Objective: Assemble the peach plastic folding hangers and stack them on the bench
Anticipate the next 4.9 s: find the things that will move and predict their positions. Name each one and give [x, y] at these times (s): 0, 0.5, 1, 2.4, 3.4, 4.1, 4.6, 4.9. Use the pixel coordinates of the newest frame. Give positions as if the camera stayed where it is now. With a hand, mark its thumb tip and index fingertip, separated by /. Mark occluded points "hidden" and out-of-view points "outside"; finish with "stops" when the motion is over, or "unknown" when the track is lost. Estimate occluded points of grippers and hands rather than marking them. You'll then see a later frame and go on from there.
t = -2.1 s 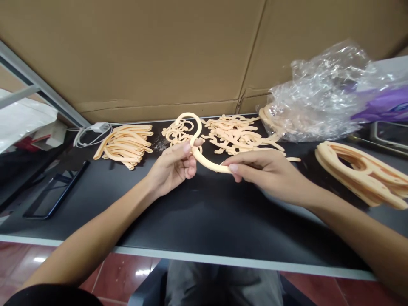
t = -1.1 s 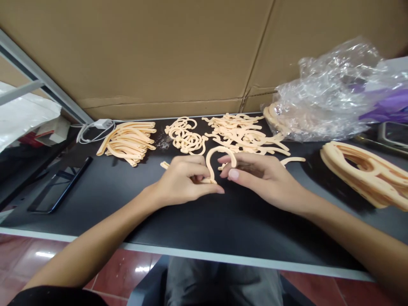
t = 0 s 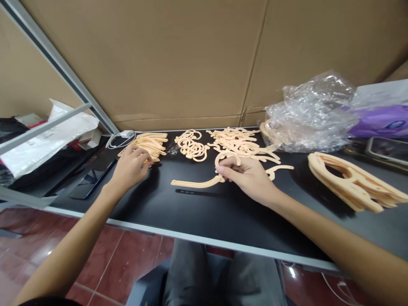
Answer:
peach folding hanger with hook: [217, 178] [216, 186] [226, 164] [205, 143] [202, 143] [216, 165] [214, 158] [217, 162]
peach curved hanger arm: [145, 160] [205, 177] [220, 161] [221, 148] [223, 157] [242, 186] [243, 182] [243, 181]
left hand: [151, 161]/[153, 163] [204, 177]/[205, 179] [220, 166]/[214, 166] [202, 154]/[204, 149] [207, 157]/[206, 144] [219, 170]/[219, 167] [212, 160]/[215, 161] [214, 165]/[215, 170]
right hand: [216, 169]/[220, 177] [213, 178]/[218, 183] [226, 159]/[228, 166] [235, 157]/[238, 151] [238, 164]/[240, 166] [217, 175]/[218, 180] [220, 164]/[223, 175] [223, 168]/[223, 178]

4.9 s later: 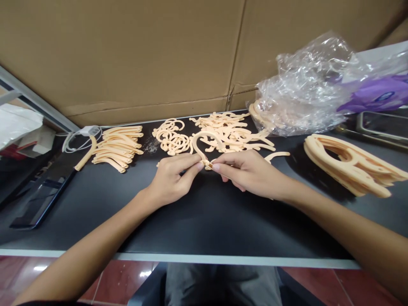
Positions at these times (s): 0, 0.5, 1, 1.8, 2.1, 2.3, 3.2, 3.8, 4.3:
peach folding hanger with hook: [205, 161] [207, 166] [208, 171] [209, 175] [210, 174] [214, 170] [210, 173] [207, 175] [206, 180]
peach curved hanger arm: [239, 180] [219, 170] [216, 174] [216, 175] [218, 172] [218, 173] [217, 177] [217, 179] [217, 184]
left hand: [202, 165]/[204, 171] [204, 171]/[208, 173] [205, 175]/[212, 173] [204, 176]/[214, 174] [202, 172]/[216, 168] [206, 174]/[216, 170] [207, 179]/[210, 175] [205, 180]/[210, 178] [208, 184]/[214, 184]
right hand: [213, 167]/[215, 178] [218, 169]/[231, 182] [224, 172]/[228, 180] [226, 173]/[231, 181] [227, 170]/[231, 178] [227, 170]/[230, 178] [224, 175]/[232, 187] [226, 176]/[235, 188] [225, 181]/[238, 195]

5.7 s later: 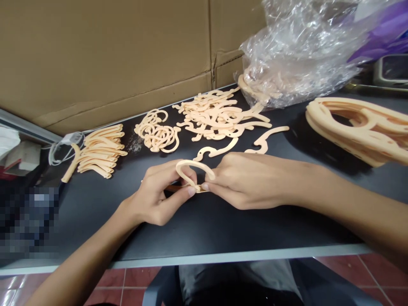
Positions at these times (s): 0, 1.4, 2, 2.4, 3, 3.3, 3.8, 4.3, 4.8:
peach folding hanger with hook: [195, 184] [197, 178] [191, 166] [185, 170] [184, 182] [185, 184] [174, 183] [165, 178] [160, 176]
peach curved hanger arm: [204, 189] [211, 182] [202, 176] [199, 176] [217, 191] [218, 192] [219, 191] [210, 182] [203, 182]
left hand: [193, 189]/[195, 189] [199, 184]/[201, 180] [192, 171]/[184, 150] [175, 160]/[159, 136] [189, 175]/[192, 167] [191, 181]/[195, 177] [207, 194]/[207, 191] [205, 191]/[207, 180] [196, 188]/[203, 182]
right hand: [212, 184]/[226, 193] [208, 189]/[229, 195] [201, 182]/[212, 184] [198, 181]/[206, 183] [206, 158]/[207, 163] [211, 148]/[210, 151] [205, 161]/[208, 157] [206, 154]/[213, 156] [208, 147]/[217, 153]

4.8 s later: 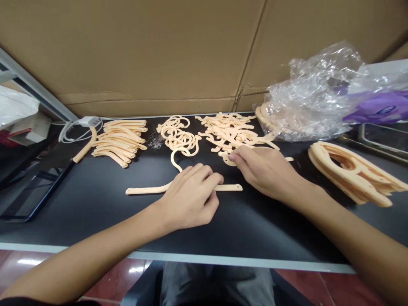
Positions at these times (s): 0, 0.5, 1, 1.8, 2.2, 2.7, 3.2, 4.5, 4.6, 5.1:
peach folding hanger with hook: [180, 173] [176, 175] [171, 174] [172, 169] [173, 171] [173, 171] [171, 176] stops
peach curved hanger arm: [220, 187] [219, 191] [216, 180] [214, 180] [218, 183] [219, 184] [220, 186] [219, 186] stops
peach notched hanger end piece: [229, 160] [227, 157] [227, 172] [230, 180] [230, 185] [234, 186] [231, 187] [227, 188] stops
left hand: [213, 191]/[219, 188] [220, 190]/[217, 192] [211, 182]/[214, 184] [215, 181]/[214, 185] [216, 185]/[217, 190] stops
right hand: [232, 157]/[235, 164] [228, 162]/[236, 171] [227, 172]/[230, 182] [233, 180]/[239, 190] [232, 182]/[246, 194] [233, 181]/[246, 194] [233, 185]/[236, 196] [239, 186]/[240, 198] stops

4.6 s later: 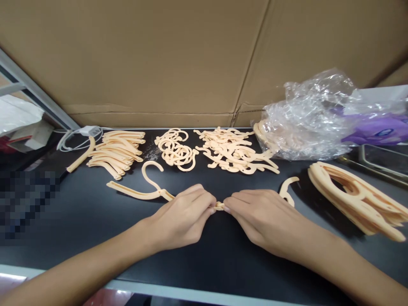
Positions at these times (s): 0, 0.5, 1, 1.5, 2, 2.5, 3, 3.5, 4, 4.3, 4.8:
peach folding hanger with hook: [163, 193] [163, 192] [162, 189] [159, 184] [169, 145] [169, 162] [177, 158] [164, 139] [76, 129] [8, 113] [91, 136]
peach curved hanger arm: [214, 207] [211, 206] [215, 204] [210, 194] [207, 173] [208, 181] [213, 183] [195, 172] [127, 161] [102, 177] [111, 201]
peach notched hanger end piece: [224, 206] [224, 208] [223, 206] [229, 206] [259, 206] [267, 213] [281, 231] [249, 197] [183, 171] [159, 182] [127, 204]
left hand: [212, 207]/[212, 216] [212, 207]/[219, 208] [214, 207]/[222, 206] [207, 194]/[214, 190] [154, 146]/[152, 139] [164, 167]/[179, 152] [160, 163]/[196, 169] [159, 136]/[169, 150] [15, 85]/[108, 146] unknown
right hand: [236, 208]/[237, 221] [235, 209]/[236, 221] [228, 207]/[233, 217] [228, 198]/[231, 200] [239, 183]/[244, 192] [242, 187]/[249, 189] [247, 195]/[254, 195] [264, 155]/[256, 160] [261, 174]/[252, 175] [258, 176]/[251, 177] [258, 181]/[249, 181]

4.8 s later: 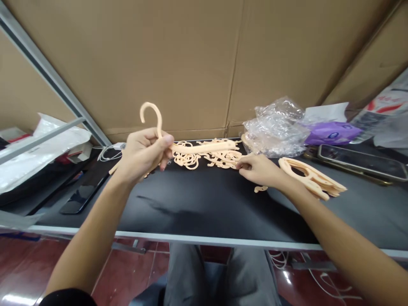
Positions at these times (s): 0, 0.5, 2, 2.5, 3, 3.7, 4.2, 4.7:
peach folding hanger with hook: [161, 140] [193, 170] [186, 178] [187, 179] [186, 179] [183, 181] [182, 186] [182, 184]
peach curved hanger arm: [154, 178] [154, 191] hidden hidden [162, 193] [164, 193] [163, 188] [163, 185]
peach notched hanger end piece: [162, 179] [140, 191] [126, 200] [126, 200] [137, 193] [143, 185] [147, 175] [149, 173]
peach notched hanger end piece: [261, 188] [261, 188] [242, 200] [249, 198] [238, 182] [237, 181] [233, 186] [228, 188]
left hand: [175, 136]/[169, 146] [203, 169]/[192, 176] [181, 187]/[187, 180] [179, 186]/[188, 182] [221, 193]/[220, 186] [221, 190]/[220, 191] stops
right hand: [243, 172]/[238, 173] [262, 191]/[248, 182] [228, 196]/[216, 190] [235, 194]/[228, 184] [237, 187]/[234, 186] [232, 185]/[234, 187] [229, 185]/[234, 194] [229, 188]/[230, 195]

